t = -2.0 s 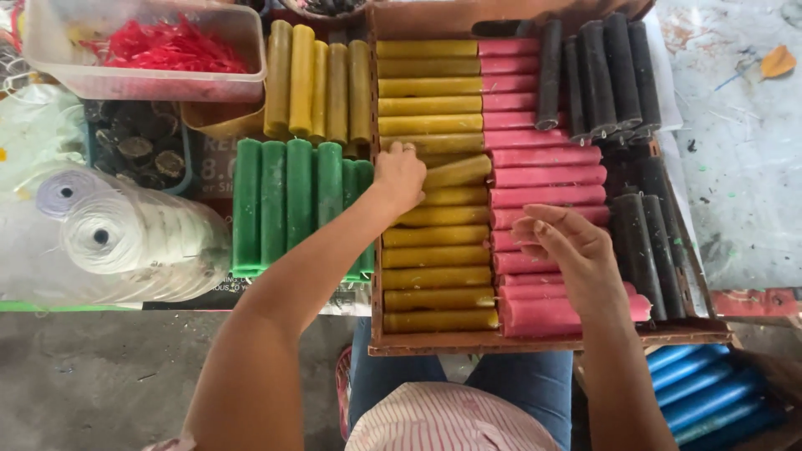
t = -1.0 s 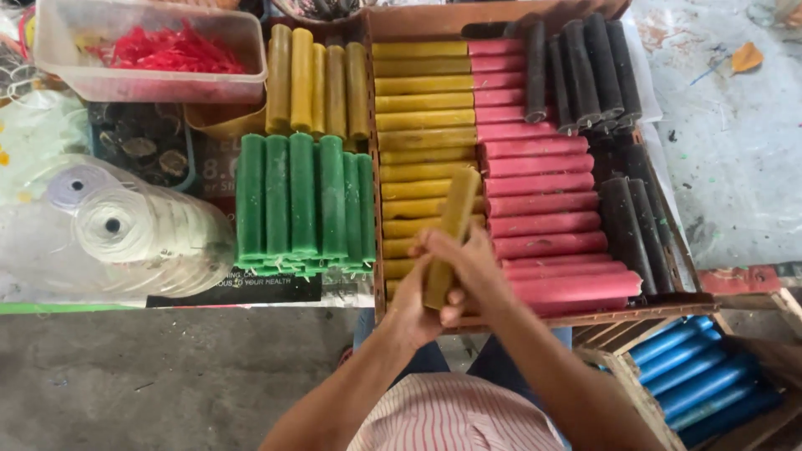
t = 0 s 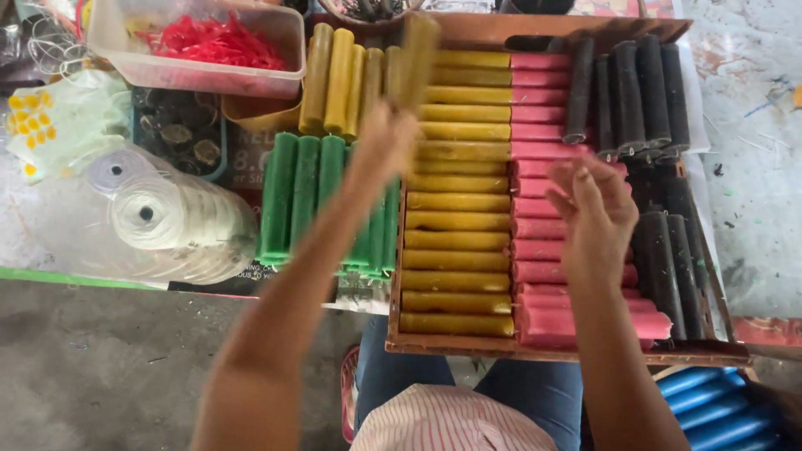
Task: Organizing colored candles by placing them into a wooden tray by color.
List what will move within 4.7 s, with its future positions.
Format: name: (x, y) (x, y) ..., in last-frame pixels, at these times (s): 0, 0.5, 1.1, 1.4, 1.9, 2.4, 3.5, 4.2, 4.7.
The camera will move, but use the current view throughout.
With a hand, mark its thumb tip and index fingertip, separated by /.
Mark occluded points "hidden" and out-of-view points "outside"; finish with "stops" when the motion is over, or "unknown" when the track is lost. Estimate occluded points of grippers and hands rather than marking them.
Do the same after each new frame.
dull yellow candle: (411, 78) (363, 67) (359, 82) stops
dull yellow candle: (461, 152) (461, 152) (464, 164) (476, 207) (476, 272) (510, 244) (374, 65) (384, 85) (384, 85)
left hand: (420, 123)/(406, 110) (366, 86)/(354, 77) (451, 184)/(434, 166) (460, 234)/(460, 210) (440, 275)/(464, 297) (531, 278)/(506, 237) (377, 92)/(368, 65) (471, 273)/(467, 266) (466, 307)/(475, 296)
right hand: (579, 170)/(576, 167) (611, 207)/(598, 196) (576, 228)/(564, 218) (416, 277)/(407, 247) (536, 179)/(526, 186) (524, 166)/(523, 185) (592, 190)/(585, 168) (593, 220)/(580, 205) (588, 242)/(575, 225)

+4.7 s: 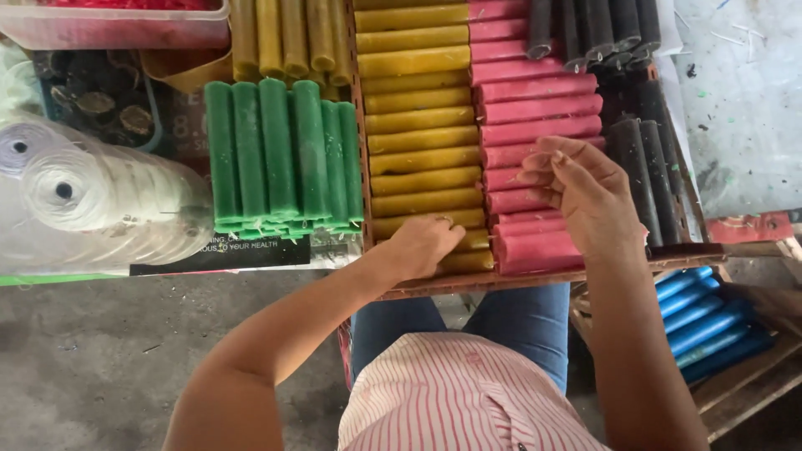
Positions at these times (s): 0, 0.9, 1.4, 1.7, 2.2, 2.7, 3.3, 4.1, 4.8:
yellow candle: (459, 242) (459, 242) (445, 246) (419, 209) (437, 143) (544, 73) (695, 141) (758, 137) outside
left hand: (443, 251)/(451, 238) (471, 243)/(489, 244) (464, 253)/(492, 231) (434, 191)/(432, 153) (431, 20)/(411, 10) (524, 30)/(511, 29) (673, 180)/(656, 154) (514, 183)/(495, 186) (252, 1)/(260, 5)
right hand: (556, 158)/(542, 143) (504, 222)/(504, 205) (503, 228)/(504, 213) (507, 211)/(509, 197) (445, 168)/(449, 183) (544, 146)/(538, 160) (725, 70)/(716, 74) (799, 85)/(764, 95) (558, 146)/(546, 109)

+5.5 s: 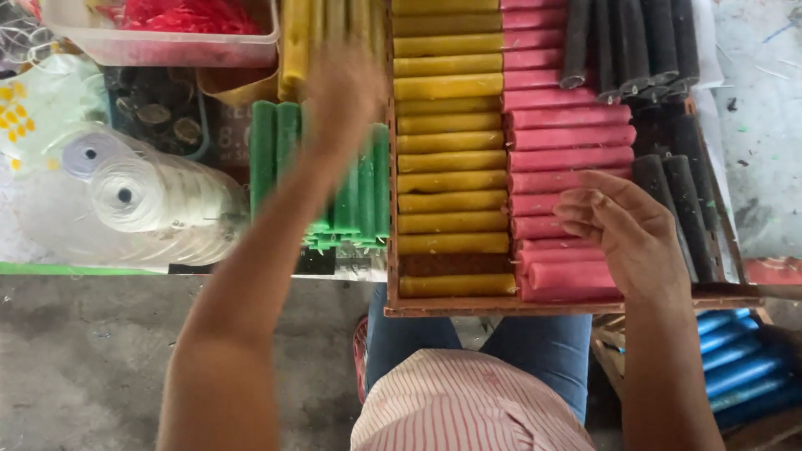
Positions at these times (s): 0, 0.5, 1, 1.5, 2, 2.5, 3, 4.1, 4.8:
yellow candle: (456, 286) (462, 285) (441, 248) (516, 227) (624, 186) (600, 207) (496, 193) (457, 285) (457, 285)
yellow candle: (452, 243) (452, 243) (452, 243) (452, 243) (452, 243) (452, 243) (452, 243) (455, 245) (529, 192)
left hand: (367, 88)/(374, 93) (448, 295)/(438, 284) (428, 246)/(430, 245) (495, 226)/(501, 252) (610, 252)/(611, 191) (562, 280)/(551, 236) (469, 226)/(470, 180) (408, 251)/(429, 244) (502, 212)/(490, 187)
right hand: (598, 207)/(580, 178) (613, 215)/(595, 186) (593, 218)/(587, 191) (568, 147)/(563, 141) (675, 103)/(658, 110) (704, 138)/(694, 120) (519, 183)/(506, 175) (551, 260)/(546, 223) (487, 262)/(489, 215)

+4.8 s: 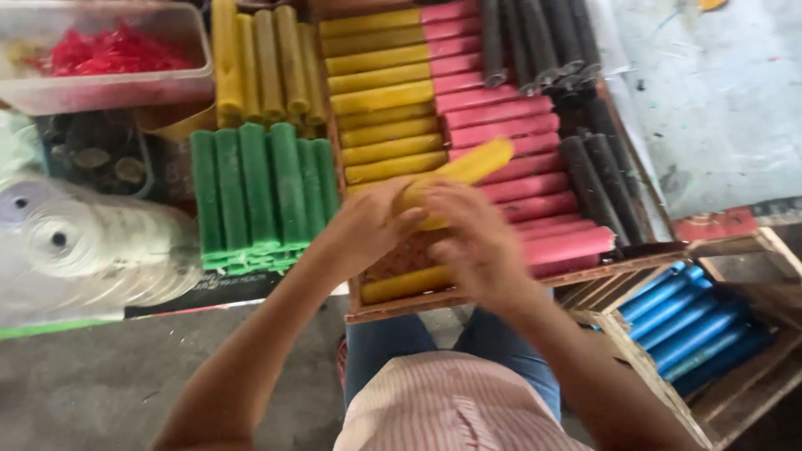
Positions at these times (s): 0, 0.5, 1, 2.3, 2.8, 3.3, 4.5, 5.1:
yellow candle: (451, 177) (547, 132) (623, 155) (418, 215) (419, 260) stops
yellow candle: (400, 221) (400, 221) (400, 221) (400, 221) (400, 221) (409, 226) (673, 172) (625, 163)
left hand: (435, 201)/(425, 181) (500, 152)/(506, 165) (541, 175)/(583, 204) (406, 235)/(414, 197) (404, 247)/(415, 240) (395, 238)/(383, 240) (641, 211)/(644, 186) (578, 203)/(575, 144)
right hand: (425, 248)/(422, 205) (528, 161)/(544, 117) (771, 88)/(679, 74) (696, 122)/(687, 108) (639, 139)/(640, 120) (605, 156)/(595, 142) (719, 84)/(694, 108) (664, 105)/(660, 105)

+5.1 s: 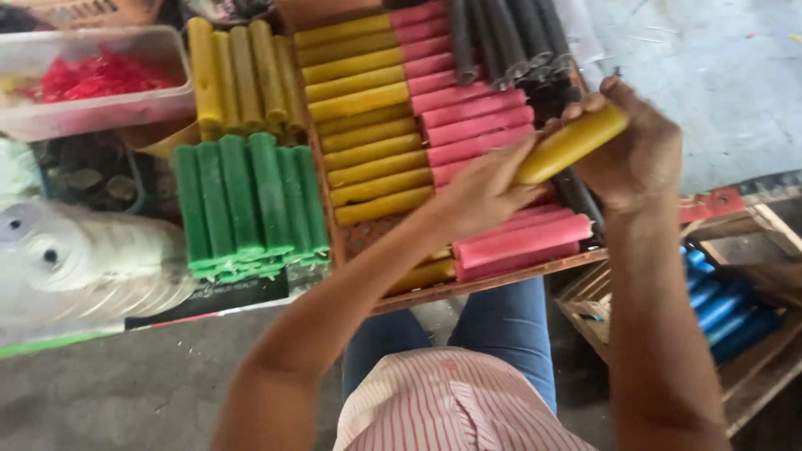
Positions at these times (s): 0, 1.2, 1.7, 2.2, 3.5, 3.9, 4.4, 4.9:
yellow candle: (564, 148) (378, 238) stops
yellow candle: (385, 205) (387, 210) (449, 168) (559, 160) (464, 168) (386, 266) (393, 267) (396, 271)
left hand: (540, 191)/(534, 134) (379, 226)/(369, 208) (407, 184)/(424, 177) (512, 178)/(521, 192) (442, 205)/(453, 169) (378, 286)/(394, 254) (387, 289)/(398, 264) (370, 197)/(368, 182)
right hand: (610, 88)/(605, 89) (553, 167)/(539, 157) (372, 262)/(353, 205) (468, 255)/(454, 190) (508, 98)/(512, 92) (501, 131)/(495, 123) (510, 147)/(500, 142) (527, 157)/(522, 148)

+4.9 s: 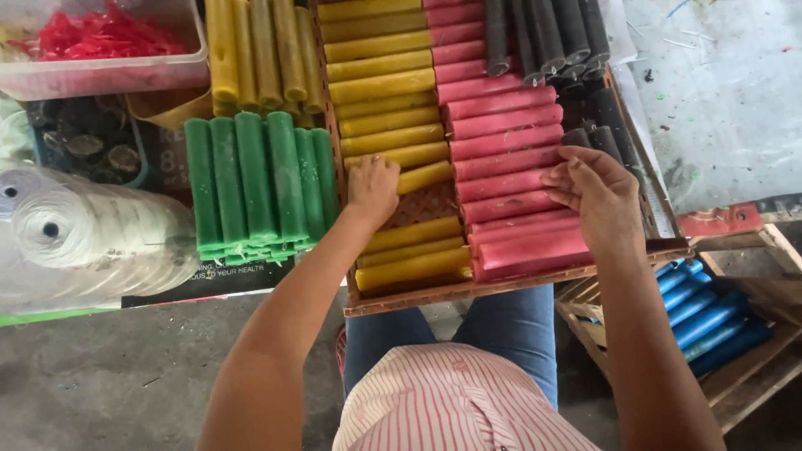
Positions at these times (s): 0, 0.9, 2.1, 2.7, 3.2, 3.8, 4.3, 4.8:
yellow candle: (403, 183) (556, 181) (602, 157) (397, 255) (392, 245) (418, 255) stops
yellow candle: (403, 157) (403, 157) (403, 157) (403, 157) (403, 157) (401, 169) (521, 134) (577, 188)
left hand: (389, 188)/(388, 172) (525, 165)/(536, 204) (557, 182)/(552, 168) (400, 261)/(398, 228) (402, 260)/(400, 216) (395, 187)/(378, 161) (461, 161)/(457, 183) (587, 188)/(578, 216)
right hand: (570, 162)/(563, 151) (730, 103)/(698, 99) (674, 114)/(650, 98) (594, 172)/(578, 153) (608, 183)/(593, 168) (624, 185)/(610, 170) (450, 199)/(442, 178) (675, 100)/(622, 108)

